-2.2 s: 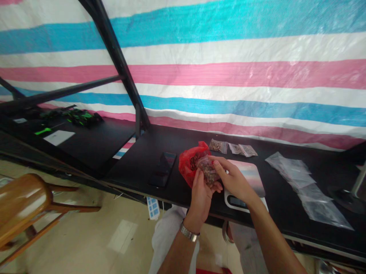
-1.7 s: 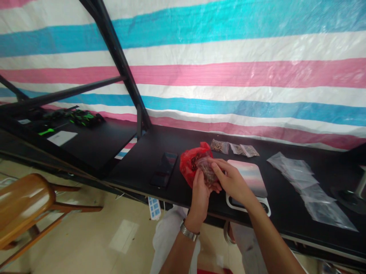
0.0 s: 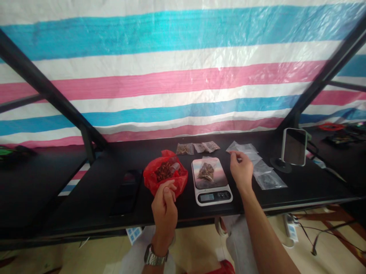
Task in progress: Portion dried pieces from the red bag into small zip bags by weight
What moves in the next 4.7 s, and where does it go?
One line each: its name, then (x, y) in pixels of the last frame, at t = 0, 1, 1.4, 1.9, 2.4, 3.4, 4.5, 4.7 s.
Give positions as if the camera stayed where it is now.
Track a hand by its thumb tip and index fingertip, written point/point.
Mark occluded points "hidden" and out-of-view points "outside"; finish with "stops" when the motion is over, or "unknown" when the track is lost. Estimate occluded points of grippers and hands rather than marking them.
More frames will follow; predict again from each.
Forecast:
small zip bag of dried pieces: (206, 170) (206, 170) (206, 172) (210, 166) (205, 169) (204, 173) (196, 177) (199, 178)
left hand: (166, 187)/(175, 187) (173, 188)/(181, 189) (174, 190)/(182, 192) (204, 156)/(206, 161) (200, 159)/(203, 163) (200, 163)/(202, 169) (191, 168)/(193, 171) (195, 168)/(197, 173)
right hand: (233, 153)/(228, 152) (220, 157)/(217, 156) (216, 159)/(215, 160) (217, 152)/(216, 152) (211, 160)/(212, 156) (209, 161)/(215, 157) (199, 165)/(206, 158) (203, 165)/(211, 162)

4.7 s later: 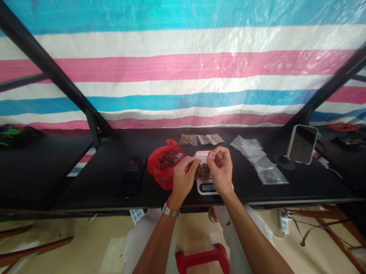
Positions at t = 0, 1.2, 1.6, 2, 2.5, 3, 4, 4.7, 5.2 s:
right hand: (208, 157)/(215, 154) (201, 160)/(209, 150) (203, 159)/(208, 151) (207, 156)/(214, 149) (209, 156)/(217, 150) (206, 157)/(212, 149) stops

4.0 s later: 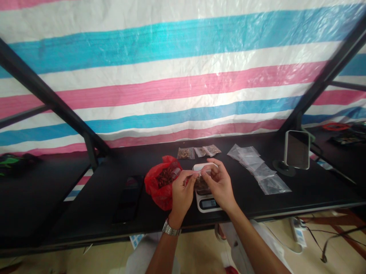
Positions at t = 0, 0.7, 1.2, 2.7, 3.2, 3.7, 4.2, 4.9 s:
small zip bag of dried pieces: (202, 182) (200, 182) (201, 182) (185, 156) stops
small clear zip bag: hidden hidden hidden (250, 161) (214, 196) (177, 190) (184, 203) (180, 201)
left hand: (197, 172)/(198, 175) (196, 172)/(198, 174) (196, 172)/(198, 176) (184, 202)/(193, 206) (201, 193)/(189, 175) (174, 179)/(172, 180) (202, 213)/(191, 181) (185, 198)/(183, 187)
right hand: (202, 172)/(207, 161) (201, 172)/(207, 161) (200, 173)/(207, 163) (246, 156)/(246, 155) (208, 184)/(216, 192) (177, 196)/(186, 196) (178, 202)/(194, 202) (191, 180)/(196, 188)

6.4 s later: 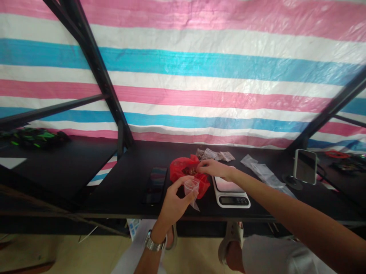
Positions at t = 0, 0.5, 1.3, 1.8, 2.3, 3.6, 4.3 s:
small clear zip bag: (192, 192) (195, 183) (185, 191) (181, 185) (188, 183) (202, 207) hidden
small clear plastic scoop cup: (197, 168) (197, 166) (194, 167) (192, 169) (193, 166) (201, 173) (205, 185)
left hand: (196, 189)/(194, 180) (200, 181)/(197, 171) (188, 188)/(186, 180) (184, 177)/(183, 171) (192, 181)/(188, 172) (209, 203)/(206, 193) unknown
right hand: (196, 170)/(196, 172) (200, 170)/(200, 168) (195, 169)/(193, 169) (191, 174)/(189, 174) (194, 166)/(196, 167) (203, 178)/(200, 176) (204, 188)/(203, 184)

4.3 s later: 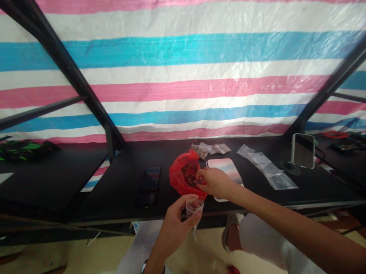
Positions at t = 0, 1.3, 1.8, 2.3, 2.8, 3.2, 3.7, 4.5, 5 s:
small clear zip bag: hidden (179, 196) (179, 193) (182, 194) (190, 193) (186, 194) (182, 188) (185, 191) (178, 192)
small clear plastic scoop cup: (200, 180) (192, 171) (188, 172) (190, 167) (188, 178) (194, 167) (189, 167) (184, 177) (186, 174)
right hand: (199, 184)/(198, 180) (194, 171)/(194, 171) (189, 177)/(187, 174) (191, 166)/(192, 168) (195, 182)/(189, 179) (194, 169)/(192, 168) (188, 171)/(186, 169) (188, 181)/(185, 175) (187, 177)/(185, 174)

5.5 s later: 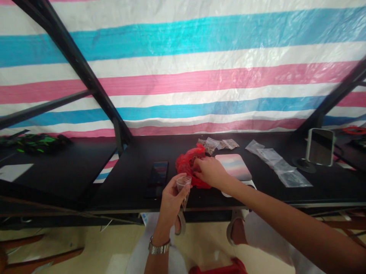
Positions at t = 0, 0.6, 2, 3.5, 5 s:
small clear zip bag: (184, 189) (184, 187) (182, 184) (186, 185) (207, 173)
small clear plastic scoop cup: (195, 165) (195, 169) (192, 164) (185, 171) hidden
left hand: (189, 182)/(186, 175) (189, 179)/(184, 172) (188, 179)/(182, 171) (195, 180)/(188, 169) (205, 171)/(207, 170)
right hand: (196, 172)/(196, 169) (197, 168)/(197, 170) (192, 163)/(194, 161) (191, 175)/(188, 173) (204, 160)/(203, 165)

